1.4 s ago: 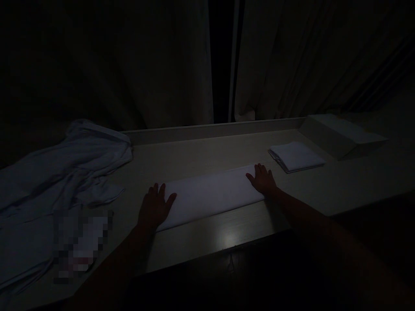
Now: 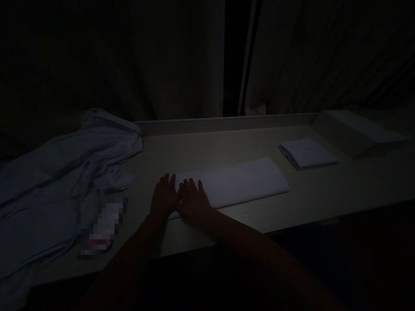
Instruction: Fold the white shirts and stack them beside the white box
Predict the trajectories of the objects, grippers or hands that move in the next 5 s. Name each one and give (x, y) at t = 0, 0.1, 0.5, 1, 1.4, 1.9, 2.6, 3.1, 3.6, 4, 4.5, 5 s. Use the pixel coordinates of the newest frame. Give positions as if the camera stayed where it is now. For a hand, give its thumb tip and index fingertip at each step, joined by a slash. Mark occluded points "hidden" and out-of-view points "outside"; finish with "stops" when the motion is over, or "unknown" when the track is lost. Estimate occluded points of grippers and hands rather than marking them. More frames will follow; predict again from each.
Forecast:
left hand: (182, 188)/(175, 177) (183, 189)/(176, 177) (184, 188)/(174, 176) (184, 187)/(174, 176) (183, 187)/(175, 176) (183, 187)/(173, 176) (184, 187)/(173, 176) (184, 185)/(172, 173) (183, 224)/(170, 205) (179, 222)/(175, 202) (180, 222)/(171, 205) (179, 222)/(171, 205)
right hand: (175, 204)/(182, 185) (180, 204)/(187, 184) (235, 191)/(238, 174) (264, 182)/(269, 170) (263, 182)/(268, 169) (255, 167)/(262, 159) (255, 169)/(262, 160) (255, 169)/(262, 160) (226, 179)/(226, 166) (150, 218)/(158, 204) (158, 197)/(163, 182) (149, 196)/(156, 180)

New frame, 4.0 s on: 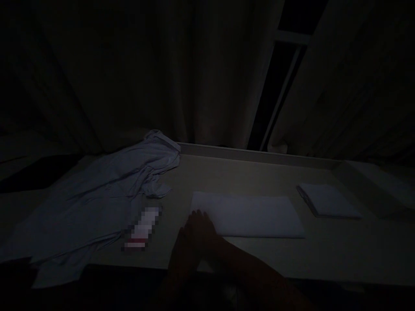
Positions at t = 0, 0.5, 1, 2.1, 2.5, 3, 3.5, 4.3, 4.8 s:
left hand: (201, 239)/(202, 220) (202, 240)/(198, 222) (201, 240)/(198, 222) (202, 240)/(198, 222) (200, 241)/(200, 225) (258, 257)/(262, 238) (305, 273)/(310, 246) (307, 275)/(304, 246) (230, 214)/(228, 201)
right hand: (183, 230)/(188, 218) (188, 211)/(193, 198) (183, 209)/(188, 195) (261, 217)/(263, 205) (277, 217)/(281, 207) (281, 223)/(283, 211) (282, 246)/(283, 229) (275, 207)/(281, 200) unknown

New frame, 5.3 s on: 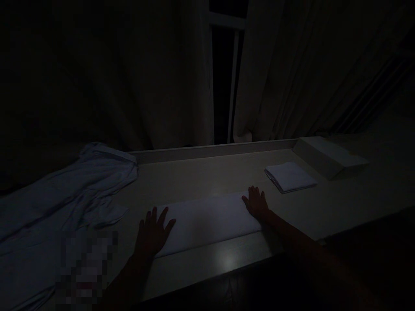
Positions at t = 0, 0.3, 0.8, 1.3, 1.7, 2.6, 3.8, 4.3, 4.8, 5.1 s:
white shirt folded into a strip: (207, 221) (207, 221) (207, 221) (207, 221) (207, 221) (207, 221) (214, 255) (213, 268) (215, 232) (214, 230)
left hand: (172, 222)/(166, 208) (171, 223)/(165, 208) (173, 222)/(166, 208) (173, 221)/(166, 208) (173, 221)/(166, 208) (173, 222)/(166, 208) (143, 301)/(157, 276) (113, 293)/(124, 269) (157, 224)/(158, 227) (150, 246)/(151, 236)
right hand: (243, 197)/(249, 188) (188, 216)/(194, 201) (216, 213)/(218, 199) (248, 200)/(250, 189) (248, 199)/(250, 189) (237, 223)/(239, 205) (282, 254)/(269, 241) (295, 242)/(289, 233) (260, 198)/(264, 204) (269, 213)/(274, 217)

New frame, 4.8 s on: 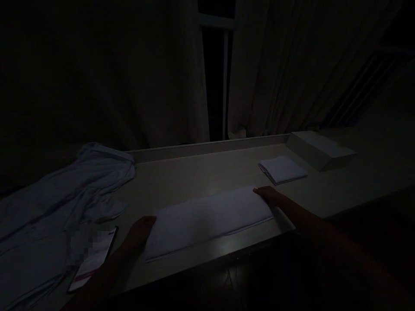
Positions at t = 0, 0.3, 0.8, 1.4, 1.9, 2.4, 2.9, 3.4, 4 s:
left hand: (156, 215)/(157, 219) (150, 234)/(151, 227) (153, 243)/(149, 233) (193, 214)/(191, 205) (189, 216)/(176, 204) (182, 219)/(166, 207) stops
right hand: (252, 188)/(257, 193) (261, 201)/(266, 205) (265, 213)/(272, 213) (221, 207)/(221, 197) (231, 201)/(233, 189) (245, 197)/(251, 185) (245, 197)/(252, 184) (244, 196)/(251, 183) (188, 228)/(194, 207)

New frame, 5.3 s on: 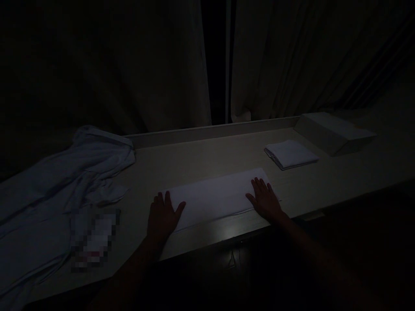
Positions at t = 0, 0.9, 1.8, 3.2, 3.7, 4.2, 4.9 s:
left hand: (184, 204)/(167, 193) (235, 190)/(227, 178) (235, 190)/(225, 177) (176, 203)/(166, 192) (177, 204)/(162, 193) (176, 203)/(163, 193) (192, 202)/(185, 188)

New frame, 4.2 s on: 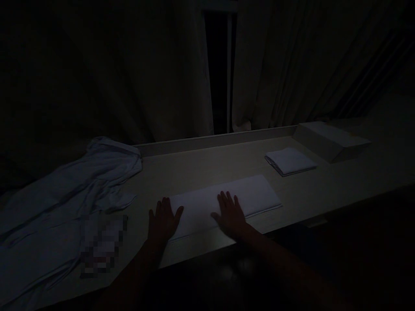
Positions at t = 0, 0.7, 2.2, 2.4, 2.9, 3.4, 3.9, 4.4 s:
white shirt folded into a strip: (218, 206) (218, 206) (218, 204) (218, 204) (218, 203) (223, 200) (224, 200) (227, 199)
left hand: (181, 209)/(168, 199) (197, 207)/(189, 194) (227, 210)/(222, 195) (227, 210)/(222, 195) (225, 196)/(220, 189) (230, 194)/(228, 186) (234, 197)/(230, 186) (230, 195)/(231, 181)
right hand: (213, 213)/(219, 195) (258, 200)/(260, 190) (263, 183)/(268, 183) (260, 178)/(264, 176) (252, 169)/(253, 163) (258, 169)/(261, 166) (255, 163)/(255, 164) (243, 162)/(242, 162)

